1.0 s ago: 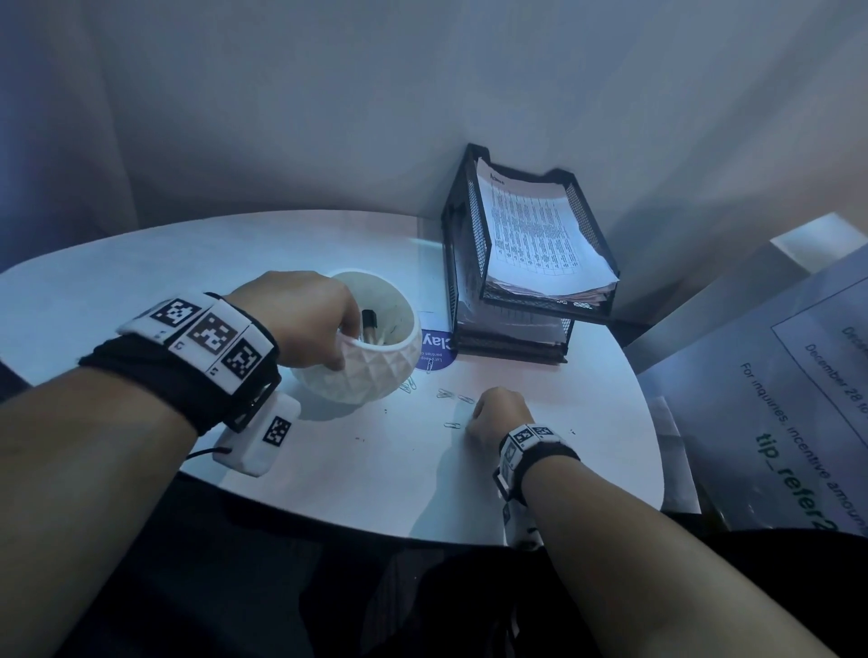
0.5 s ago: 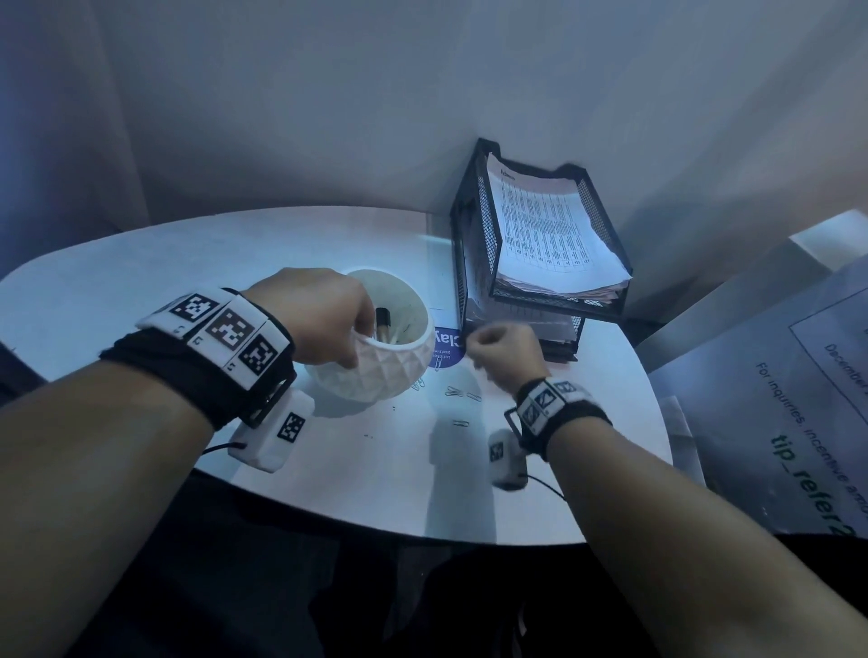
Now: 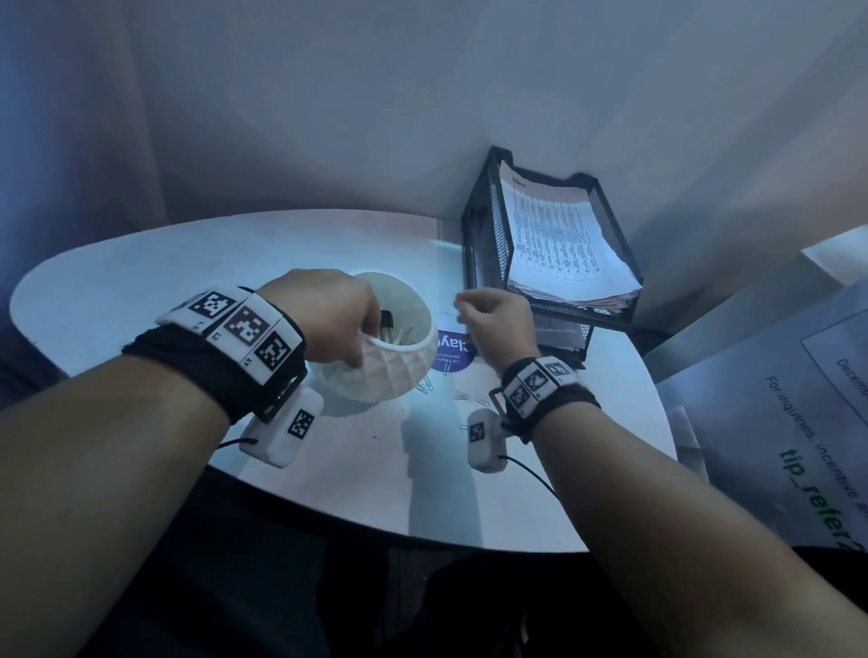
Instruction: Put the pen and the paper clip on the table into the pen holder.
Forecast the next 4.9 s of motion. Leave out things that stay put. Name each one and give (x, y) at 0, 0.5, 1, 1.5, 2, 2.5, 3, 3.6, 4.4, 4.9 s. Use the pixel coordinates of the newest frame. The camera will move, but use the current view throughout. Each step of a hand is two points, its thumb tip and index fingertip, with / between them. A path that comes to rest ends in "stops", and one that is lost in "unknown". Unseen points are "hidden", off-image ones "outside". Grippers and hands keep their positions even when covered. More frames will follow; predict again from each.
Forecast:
white faceted pen holder: (380, 339) (383, 336) (382, 336) (379, 334) (379, 336) (383, 343) (379, 334) (379, 337) (361, 326) (358, 322)
paper clip: (467, 427) (467, 427) (467, 427) (462, 423) (460, 426) (414, 286) hidden hidden hidden hidden
paper clip: (460, 395) (460, 395) (460, 395) (460, 395) (460, 395) (461, 393) (461, 391) (468, 369) hidden hidden
left hand: (365, 357)/(377, 335) (366, 356)/(379, 337) (367, 357)/(378, 336) (364, 355)/(372, 333) (365, 356)/(376, 334) (372, 361)/(383, 339) (365, 353)/(375, 334) (363, 358)/(374, 337) (349, 346)/(360, 324) (349, 342)/(361, 319)
right hand: (462, 305)/(455, 299) (485, 395)/(474, 393) (483, 410)/(476, 411) (464, 425)/(456, 426) (470, 428)/(460, 430) (416, 293)/(418, 282) (464, 392)/(462, 387) (473, 381)/(471, 377) (445, 337)/(435, 337) (417, 381)/(412, 379)

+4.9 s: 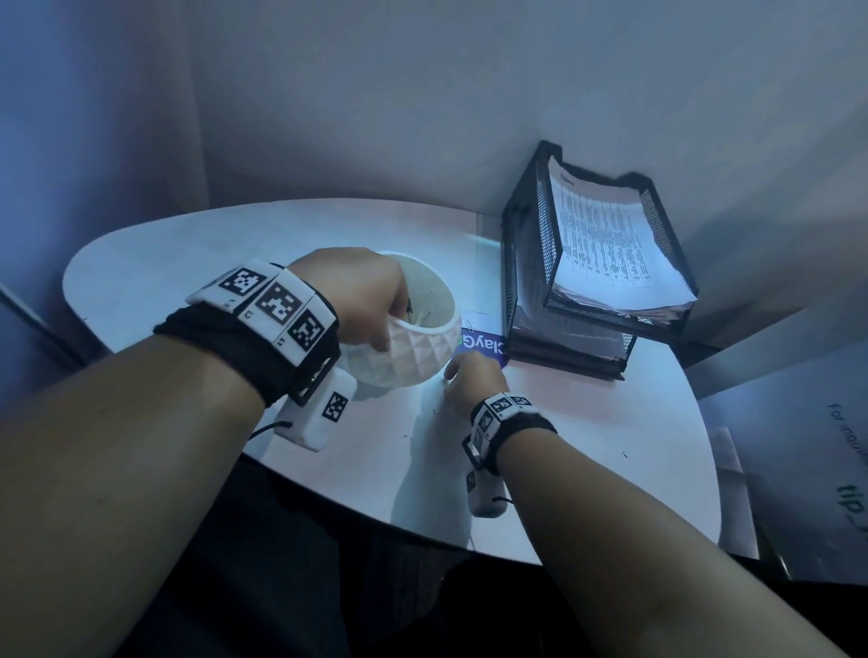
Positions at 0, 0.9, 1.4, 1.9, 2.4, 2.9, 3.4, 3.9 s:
white faceted pen holder: (401, 320) (406, 324) (352, 305) (366, 295) (360, 288) (365, 298) (372, 302) (411, 278)
paper clip: (449, 379) (445, 276) hidden hidden hidden hidden hidden hidden
paper clip: hidden hidden (480, 366) (474, 336) (455, 333) (464, 360) (465, 279) (479, 230)
left hand: (391, 340)/(404, 317) (392, 346)/(403, 325) (337, 326)/(342, 310) (351, 319)/(356, 301) (345, 311)/(350, 292) (352, 321)/(356, 301) (358, 325)/(366, 303) (388, 304)/(397, 291)
right hand: (452, 381)/(445, 379) (447, 273)/(446, 273) (483, 373)/(481, 378) (483, 347)/(473, 353) (465, 340)/(451, 343) (474, 367)/(464, 367) (466, 288)/(466, 281) (483, 236)/(479, 231)

